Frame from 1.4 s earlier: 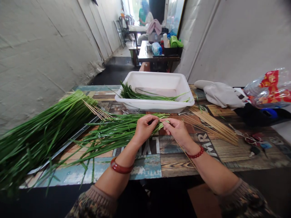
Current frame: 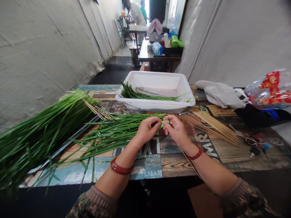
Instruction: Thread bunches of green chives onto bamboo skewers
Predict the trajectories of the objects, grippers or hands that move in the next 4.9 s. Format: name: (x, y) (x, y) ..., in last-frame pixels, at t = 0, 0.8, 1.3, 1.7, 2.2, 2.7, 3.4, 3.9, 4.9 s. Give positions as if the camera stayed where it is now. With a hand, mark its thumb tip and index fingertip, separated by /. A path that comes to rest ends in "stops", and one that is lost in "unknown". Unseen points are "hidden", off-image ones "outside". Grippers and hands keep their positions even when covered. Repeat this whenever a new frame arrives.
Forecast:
bamboo skewer: (182, 151) (181, 157) (181, 153) (182, 157) (177, 169) (178, 170) (177, 160) (178, 157) (178, 161)
small bunch of green chives: (134, 136) (134, 136) (133, 134) (134, 135) (137, 143) (137, 143) (134, 140) (137, 136) (140, 139)
left hand: (161, 123)/(162, 126) (164, 126)/(160, 134) (163, 122)/(159, 131) (164, 125)/(161, 134) (155, 119)/(158, 120) (156, 125)/(158, 123) (153, 118)/(154, 119) (156, 119)/(156, 121) (155, 120)/(155, 121)
right hand: (163, 122)/(164, 120) (164, 122)/(165, 126) (162, 126)/(162, 134) (163, 126)/(164, 133) (165, 131)/(165, 133) (164, 131)/(165, 133) (162, 124)/(161, 125) (163, 121)/(160, 122) (181, 118)/(180, 118)

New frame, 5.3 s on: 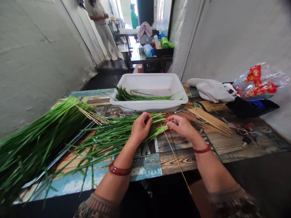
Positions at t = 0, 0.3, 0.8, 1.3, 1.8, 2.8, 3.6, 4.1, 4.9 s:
bamboo skewer: (176, 158) (174, 159) (177, 152) (180, 149) stops
left hand: (151, 119)/(151, 120) (151, 120)/(151, 121) (149, 118)/(149, 119) (157, 122)/(157, 121) (156, 121)/(157, 124) (155, 123)/(157, 126) (157, 122)/(160, 125) (158, 122)/(159, 127) (158, 118)/(157, 121)
right hand: (166, 123)/(166, 123) (162, 124)/(161, 124) (160, 122)/(159, 121) (160, 121)/(159, 121) stops

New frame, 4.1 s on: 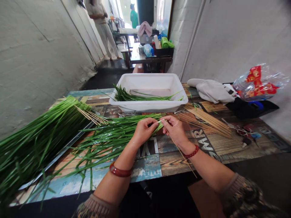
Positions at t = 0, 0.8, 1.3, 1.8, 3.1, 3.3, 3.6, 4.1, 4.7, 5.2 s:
small bunch of green chives: (134, 140) (135, 141) (138, 141) (139, 141) stops
left hand: (158, 123)/(159, 127) (158, 118)/(157, 121) (160, 120)/(158, 123) (160, 121)/(160, 121) (159, 119)/(158, 124) (158, 119)/(158, 123) (159, 120)/(158, 125) (159, 120)/(157, 126) (159, 119)/(160, 121) (159, 119)/(159, 123)

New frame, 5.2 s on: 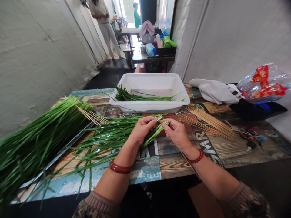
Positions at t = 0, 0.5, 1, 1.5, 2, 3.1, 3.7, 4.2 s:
small bunch of green chives: (139, 145) (139, 145) (139, 147) (140, 147) (139, 146) (132, 138) (129, 136) (130, 137)
left hand: (159, 120)/(159, 124) (160, 122)/(159, 126) (160, 123)/(157, 128) (160, 124)/(158, 129) (161, 124)/(158, 129) (160, 124)/(157, 130) (159, 120)/(153, 130) (161, 124)/(154, 132)
right hand: (162, 125)/(160, 123) (162, 125)/(160, 124) (162, 125)/(161, 125) (162, 126)/(161, 125) (162, 125)/(162, 120) (169, 119)/(164, 119) (162, 127)/(161, 133) (161, 128)/(162, 133)

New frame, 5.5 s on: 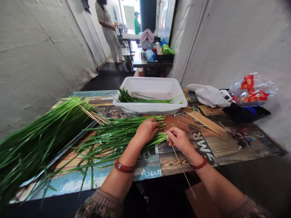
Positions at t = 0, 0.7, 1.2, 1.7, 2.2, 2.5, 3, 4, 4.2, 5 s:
bamboo skewer: (180, 163) (179, 161) (180, 164) (180, 164) (180, 164) (180, 164) (180, 164) (177, 161) (178, 159) (184, 154)
left hand: (158, 128)/(159, 129) (151, 125)/(155, 125) (155, 123)/(158, 124) stops
right hand: (166, 132)/(167, 135) (164, 131)/(166, 134) (164, 125)/(165, 125) (169, 117)/(167, 118) (170, 117)/(168, 119) (170, 117)/(166, 117) (172, 116)/(169, 115) (164, 136)/(165, 135) (164, 132)/(165, 132) (163, 128)/(158, 127)

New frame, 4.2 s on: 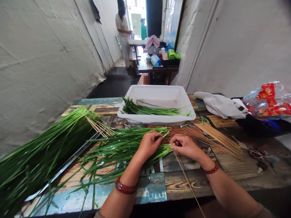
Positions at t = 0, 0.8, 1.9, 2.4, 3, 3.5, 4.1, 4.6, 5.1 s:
bamboo skewer: (186, 179) (193, 175) (196, 179) (196, 178) (194, 167) (188, 165) (190, 167) stops
left hand: (161, 138)/(163, 139) (161, 136)/(163, 136) (162, 138)/(163, 138) (162, 137)/(163, 138) (161, 132)/(161, 138) (159, 131)/(160, 136) (164, 135)/(164, 138) stops
right hand: (170, 146)/(171, 146) (169, 142)/(164, 140) (173, 148)/(165, 144) (172, 146)/(166, 143) (170, 139)/(165, 136) stops

